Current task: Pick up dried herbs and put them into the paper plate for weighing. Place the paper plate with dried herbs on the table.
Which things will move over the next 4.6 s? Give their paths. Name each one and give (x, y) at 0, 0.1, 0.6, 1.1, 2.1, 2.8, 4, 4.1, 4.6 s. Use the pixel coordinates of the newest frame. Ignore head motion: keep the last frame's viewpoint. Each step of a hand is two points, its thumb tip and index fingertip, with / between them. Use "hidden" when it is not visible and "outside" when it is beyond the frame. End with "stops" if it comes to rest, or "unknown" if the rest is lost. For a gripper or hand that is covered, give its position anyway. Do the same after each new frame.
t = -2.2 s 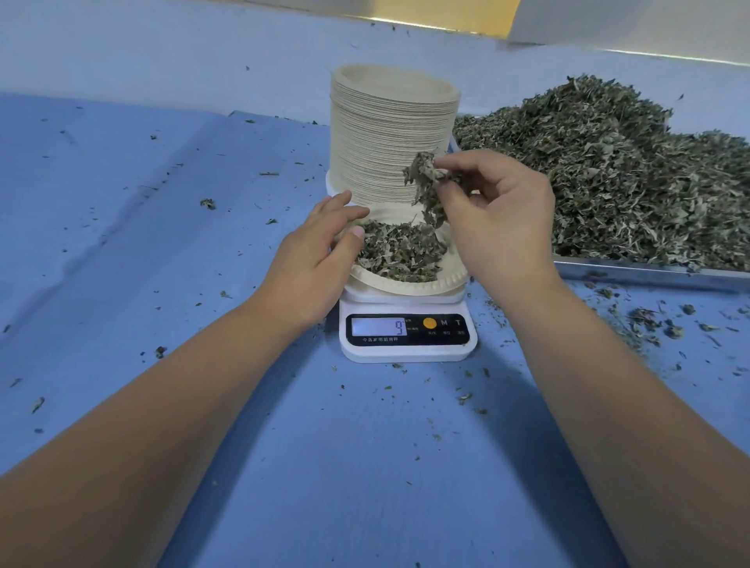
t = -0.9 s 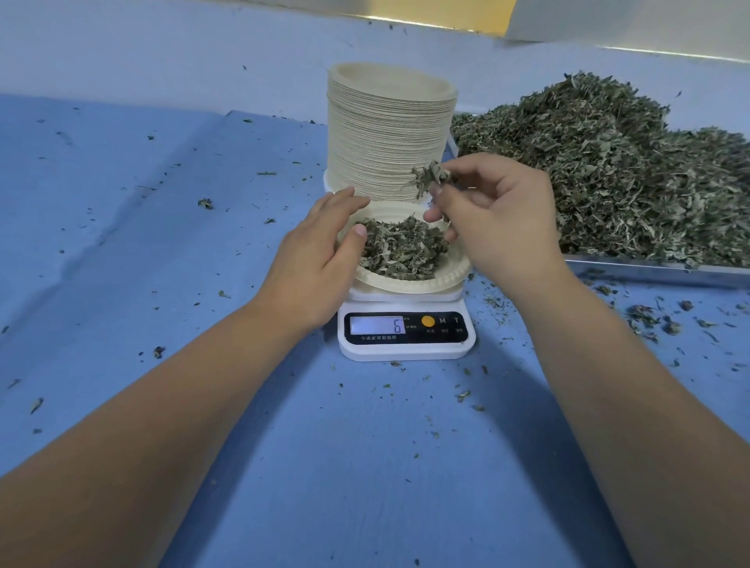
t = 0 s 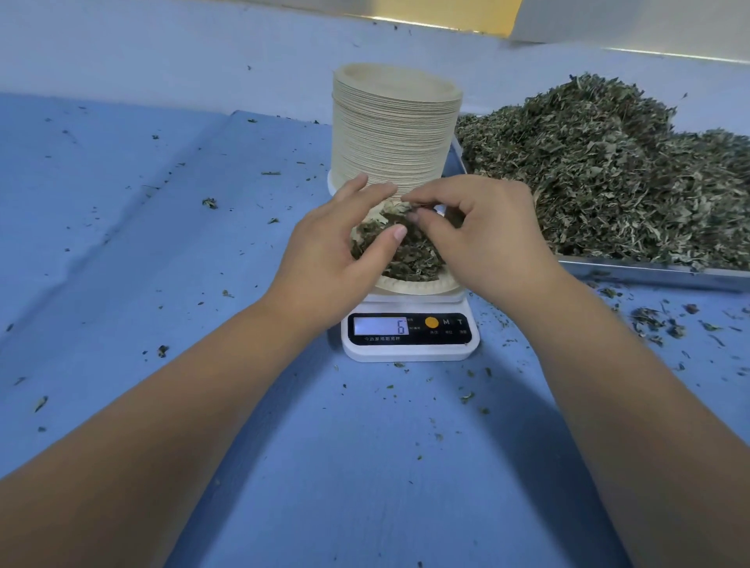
paper plate: (408, 252) (408, 252) (408, 252) (408, 252) (406, 249) (406, 250) (150, 224) (63, 235) outside
small clump of dried herbs: (398, 213) (394, 212) (525, 216) hidden hidden hidden hidden hidden hidden
left hand: (394, 230)/(396, 189) (389, 223)/(392, 191) (378, 235)/(396, 215) (376, 237)/(388, 213) (356, 221)/(351, 200) (336, 216)/(330, 229) (81, 212)/(98, 185) outside/(5, 195) outside
right hand: (415, 208)/(403, 192) (413, 207)/(399, 194) (526, 218)/(518, 194) (461, 264)/(423, 206) (460, 227)/(452, 209) (476, 224)/(466, 221) (189, 272)/(217, 238) (101, 287)/(139, 249) outside

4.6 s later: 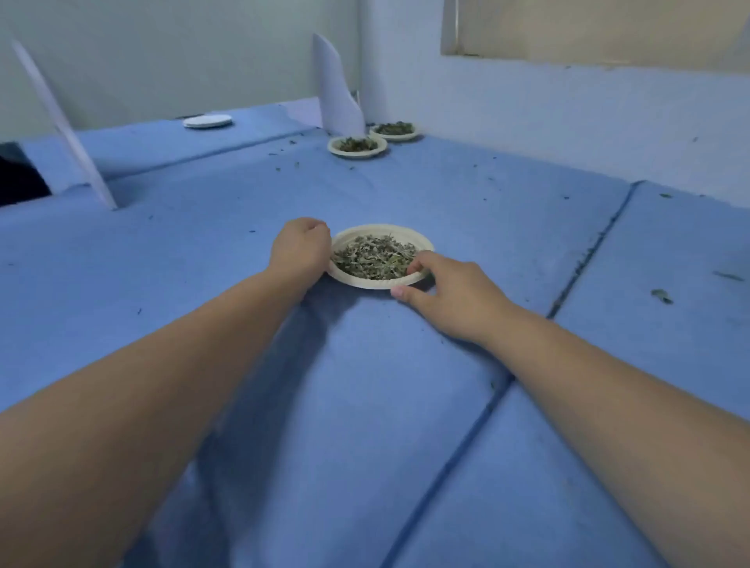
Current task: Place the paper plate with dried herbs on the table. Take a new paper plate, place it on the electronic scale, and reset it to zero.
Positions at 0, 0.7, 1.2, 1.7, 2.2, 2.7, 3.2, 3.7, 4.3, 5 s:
paper plate: (379, 255) (309, 168) (298, 162) (307, 162) (307, 162) (307, 162) (307, 162) (307, 162) (307, 162) hidden
left hand: (320, 238)/(331, 235) (297, 214)/(299, 208) (301, 213)/(295, 216) (356, 229)/(344, 238) (456, 262)/(446, 272) outside outside outside outside outside
right hand: (393, 288)/(409, 277) (322, 179)/(334, 176) (313, 172)/(327, 168) (373, 209)/(371, 206) (472, 256)/(469, 254) outside outside outside unknown

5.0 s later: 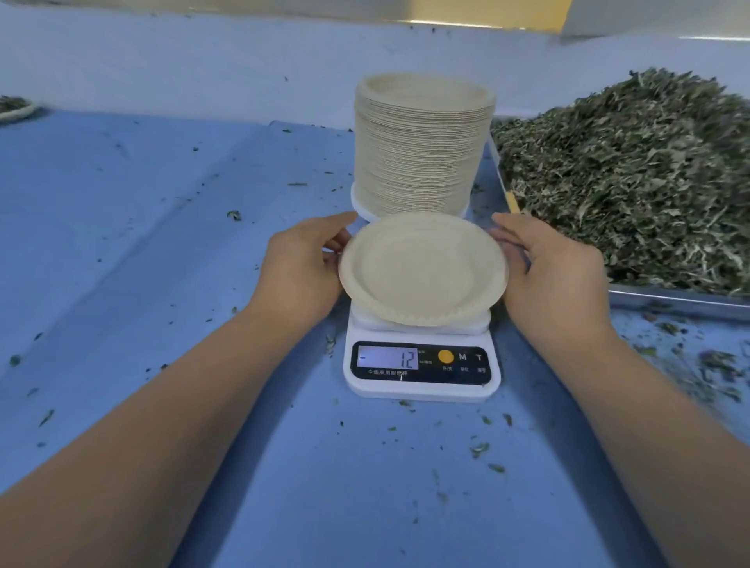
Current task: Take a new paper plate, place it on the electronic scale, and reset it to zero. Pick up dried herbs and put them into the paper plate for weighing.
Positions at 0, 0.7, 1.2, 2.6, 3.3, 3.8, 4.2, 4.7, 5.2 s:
handful of dried herbs: hidden hidden (586, 217) (569, 195) (571, 199) (575, 165) (406, 247) (421, 260) (421, 260)
left hand: (332, 255)/(355, 216) (364, 240)/(361, 200) (356, 245)/(366, 206) (356, 240)/(365, 203) (354, 239)/(365, 203) (354, 241)/(361, 205) (348, 232)/(363, 206) (356, 228)/(378, 206) (357, 234)/(379, 209)
right hand: (514, 247)/(503, 213) (538, 237)/(536, 229) (573, 247)/(570, 196) (571, 189)/(571, 181) (568, 188)/(566, 205) (563, 146)/(554, 162) (384, 218)/(383, 216) (528, 209)/(516, 226) (532, 239)/(554, 278)

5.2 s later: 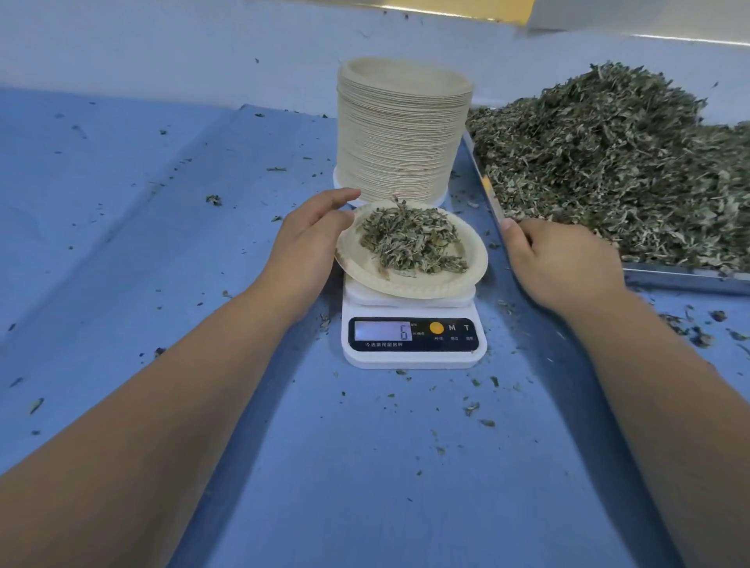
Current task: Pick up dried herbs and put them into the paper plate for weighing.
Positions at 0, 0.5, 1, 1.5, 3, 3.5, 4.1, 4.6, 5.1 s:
pinch of dried herbs: hidden hidden (544, 226) (553, 217) (405, 138) (366, 210) (436, 234) hidden hidden
left hand: (349, 215)/(369, 191) (346, 214)/(359, 191) (342, 216)/(357, 193) (337, 216)/(352, 196) (342, 216)/(355, 193) (351, 216)/(369, 205) (377, 229)/(375, 192) (389, 249)/(375, 186) (378, 215)/(392, 244)
right hand: (509, 219)/(529, 255) (517, 215)/(525, 243) (515, 209)/(523, 229) (530, 215)/(534, 205) (367, 115)/(396, 166) (351, 201)/(362, 197) (398, 214)/(415, 227) (414, 240)/(407, 232) (448, 215)/(471, 270)

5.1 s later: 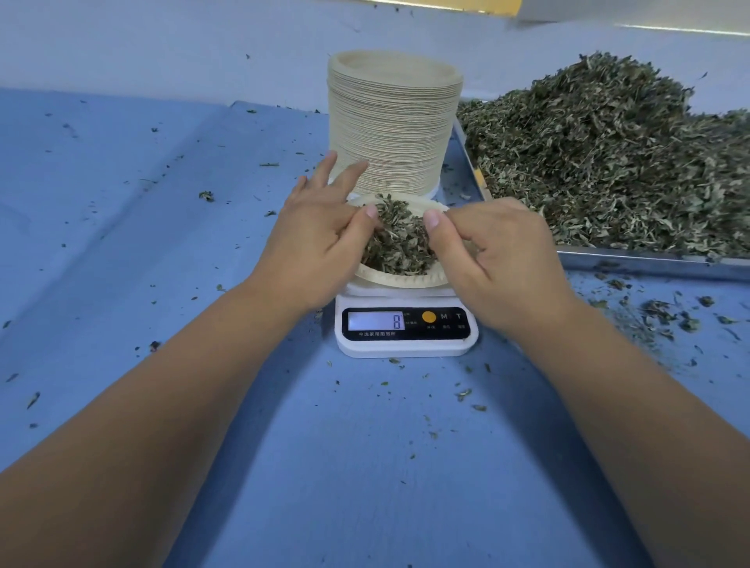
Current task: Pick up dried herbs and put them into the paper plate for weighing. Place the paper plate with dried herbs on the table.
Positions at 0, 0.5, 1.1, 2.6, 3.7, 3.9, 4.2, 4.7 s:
paper plate: (401, 241) (401, 241) (400, 241) outside outside outside stops
handful of dried herbs: (398, 238) (398, 238) (395, 236) outside outside outside stops
left hand: (370, 206)/(384, 235) (339, 195)/(350, 167) (322, 193)/(334, 174) outside outside outside outside outside
right hand: (438, 204)/(462, 259) (471, 199)/(466, 222) (453, 212)/(449, 202) outside outside outside outside outside

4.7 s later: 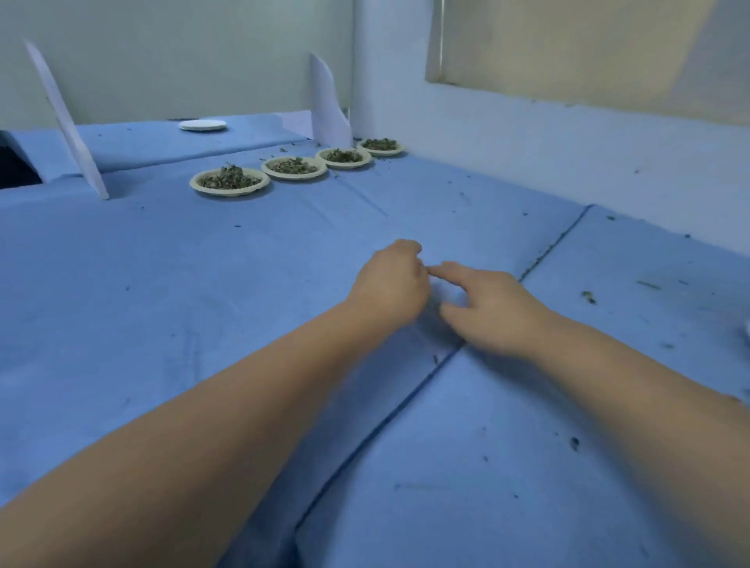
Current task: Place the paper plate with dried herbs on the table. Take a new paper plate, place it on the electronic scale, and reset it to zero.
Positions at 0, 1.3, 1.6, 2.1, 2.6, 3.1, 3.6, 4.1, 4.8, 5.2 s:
left hand: (414, 266)/(414, 252) outside outside outside outside outside (700, 380)/(744, 382) (719, 385)/outside outside outside
right hand: (444, 303)/(424, 275) outside outside outside outside outside outside outside outside outside

